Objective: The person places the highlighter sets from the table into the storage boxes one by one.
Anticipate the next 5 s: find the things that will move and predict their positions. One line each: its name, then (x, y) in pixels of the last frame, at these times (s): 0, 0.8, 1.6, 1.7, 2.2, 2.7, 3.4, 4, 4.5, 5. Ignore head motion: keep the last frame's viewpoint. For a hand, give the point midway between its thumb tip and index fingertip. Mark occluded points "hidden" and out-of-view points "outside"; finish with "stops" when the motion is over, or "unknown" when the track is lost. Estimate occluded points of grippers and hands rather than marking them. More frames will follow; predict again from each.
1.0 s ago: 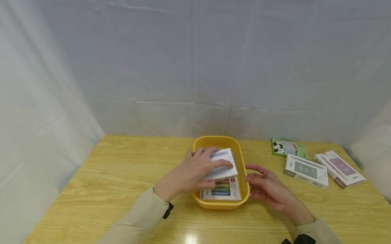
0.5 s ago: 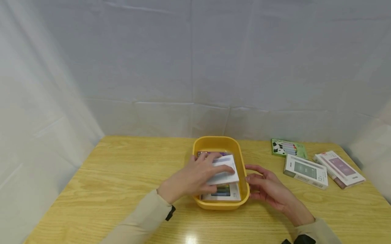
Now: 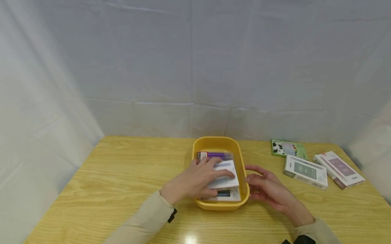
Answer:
left hand: (220, 183) (221, 189) (220, 179) (217, 173) (194, 158) (185, 158) (188, 162) stops
right hand: (237, 170) (237, 170) (237, 170) (237, 170) (237, 171) (237, 171) (238, 171) (238, 170) (242, 170) (249, 171)

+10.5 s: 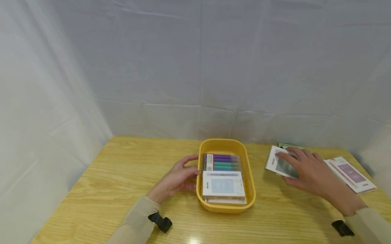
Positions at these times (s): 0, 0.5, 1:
white highlighter box with dark green panel: (290, 165) (283, 159) (275, 155)
right hand: (272, 165) (266, 160) (258, 156)

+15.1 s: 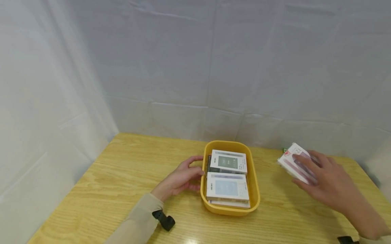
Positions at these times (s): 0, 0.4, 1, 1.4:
stack of two pink and white highlighter boxes: (302, 167) (292, 165) (279, 165) (270, 164)
right hand: (285, 170) (277, 169) (265, 169) (258, 168)

